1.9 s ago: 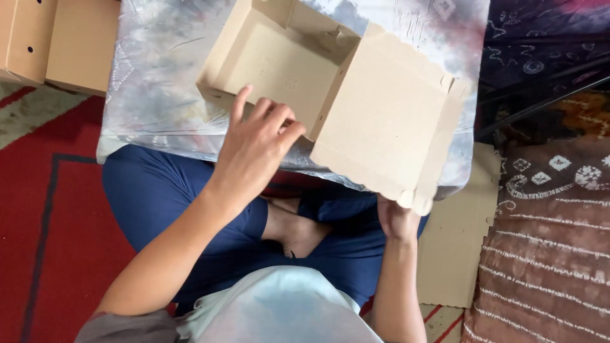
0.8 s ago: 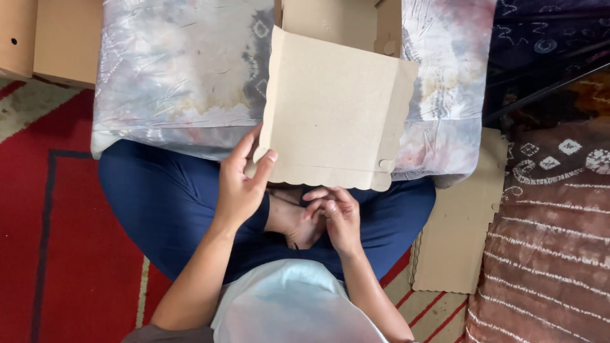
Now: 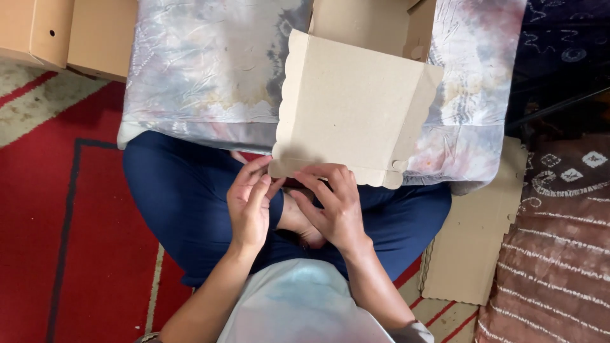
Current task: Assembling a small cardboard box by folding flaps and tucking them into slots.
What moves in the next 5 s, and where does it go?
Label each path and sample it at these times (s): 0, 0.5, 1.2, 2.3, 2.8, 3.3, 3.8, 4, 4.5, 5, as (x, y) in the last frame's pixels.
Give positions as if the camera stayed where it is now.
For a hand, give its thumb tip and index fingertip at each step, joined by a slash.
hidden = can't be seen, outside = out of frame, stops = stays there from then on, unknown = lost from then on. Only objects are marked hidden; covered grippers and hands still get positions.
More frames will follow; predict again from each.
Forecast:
left hand: (268, 175)/(270, 158) (287, 159)/(291, 154) (298, 163)/(302, 160) (300, 160)/(300, 159) (304, 161)/(299, 154) (301, 162)/(301, 156) (307, 164)/(301, 152) (310, 166)/(302, 150) (285, 144)/(280, 125) (367, 180)/(372, 166)
right hand: (295, 188)/(296, 175) (303, 181)/(299, 176) (315, 169)/(317, 159) (308, 164)/(307, 154) (310, 165)/(304, 147) (312, 164)/(307, 142) (309, 163)/(303, 140) (308, 155)/(304, 136) (335, 164)/(331, 149) (398, 168)/(393, 161)

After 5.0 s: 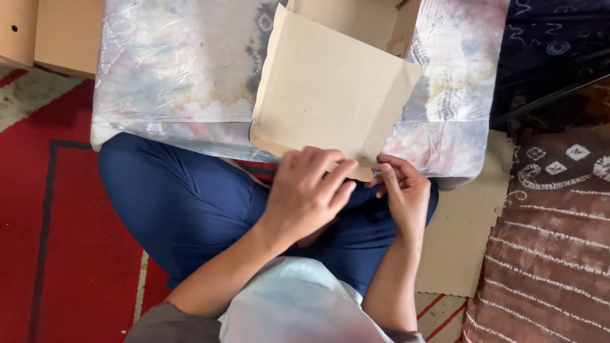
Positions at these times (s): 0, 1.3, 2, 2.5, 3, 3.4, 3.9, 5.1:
brown cardboard box with scalloped lid: (338, 69) (332, 71) (328, 67) (328, 65) (334, 44) (346, 50) (365, 55) (377, 85)
left hand: (352, 178)/(357, 164) (354, 183)/(364, 160) (344, 171)/(363, 162) (346, 167)/(359, 159) (341, 168)/(358, 153) (330, 175)/(326, 144) (351, 224)/(356, 164) (357, 155)/(357, 155)
right hand: (385, 164)/(380, 158) (359, 167)/(374, 146) (356, 167)/(376, 141) (366, 164)/(370, 142) (352, 164)/(364, 139) (384, 164)/(399, 133) (400, 190)/(388, 173) (452, 100)/(471, 77)

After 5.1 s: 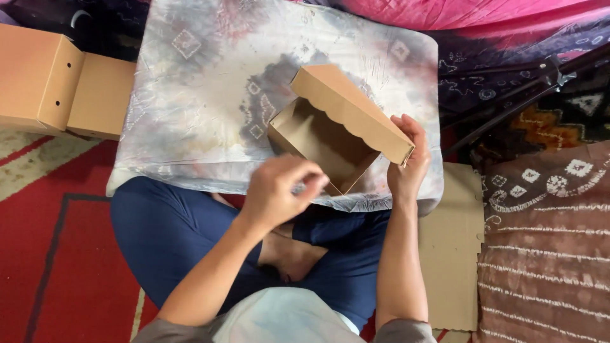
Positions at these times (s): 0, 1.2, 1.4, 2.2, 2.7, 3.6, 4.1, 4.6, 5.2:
brown cardboard box with scalloped lid: (338, 129) (337, 142) (335, 141) (333, 140) (334, 140) (330, 132) (334, 133) (332, 133) (340, 137)
left hand: (324, 178)/(323, 177) (293, 153)/(294, 122) (291, 160)/(289, 128) (304, 110)/(300, 70) (279, 117)/(294, 101) (289, 169)/(293, 158) (302, 179)/(309, 171) (293, 178)/(305, 174) (278, 161)/(308, 148)
right hand: (396, 135)/(404, 118) (373, 187)/(391, 158) (369, 179)/(388, 152) (373, 138)/(388, 111) (374, 171)/(377, 165) (357, 191)/(361, 187) (322, 179)/(321, 179) (369, 179)/(373, 177) (322, 184)/(322, 183)

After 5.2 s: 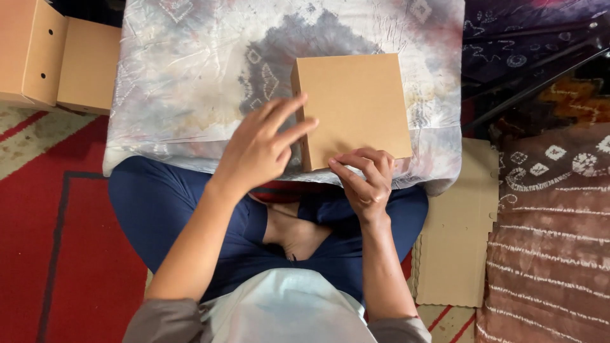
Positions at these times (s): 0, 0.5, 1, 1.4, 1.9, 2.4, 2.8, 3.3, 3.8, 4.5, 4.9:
brown cardboard box with scalloped lid: (351, 111) (347, 106) (340, 103) (340, 113) (344, 117) (342, 121) (346, 140) (342, 138) (316, 142) (315, 146) (319, 129)
left hand: (282, 138)/(315, 124) (288, 126)/(300, 114) (290, 144)/(291, 125) (308, 175)/(306, 159) (287, 128)/(305, 111) (293, 138)/(298, 122) (295, 167)/(294, 140) (282, 148)/(279, 125) (278, 183)/(258, 129) (276, 175)/(228, 98) (268, 154)/(258, 114)
right hand: (330, 163)/(330, 162) (363, 173)/(372, 157) (361, 167)/(363, 165) (323, 168)/(320, 168) (331, 174)/(330, 163) (400, 158)/(413, 131) (394, 150)/(418, 128) (399, 150)/(425, 122) (373, 165)/(372, 149) (380, 168)/(387, 173) (368, 189)/(365, 165)

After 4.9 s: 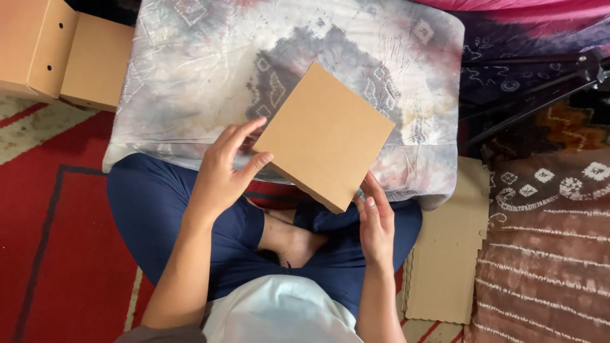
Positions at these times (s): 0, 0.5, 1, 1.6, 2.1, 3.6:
brown cardboard box with scalloped lid: (324, 136) (285, 118) (92, 19) (36, 8) (41, 8) (78, 23)
left hand: (274, 158)/(266, 119) (243, 155)/(223, 118) (33, 59)/outside outside outside (61, 77)/outside
right hand: (368, 197)/(365, 174) (326, 182)/(341, 147) (170, 86)/(171, 40) (88, 63)/(92, 10) (84, 72)/(95, 30) outside

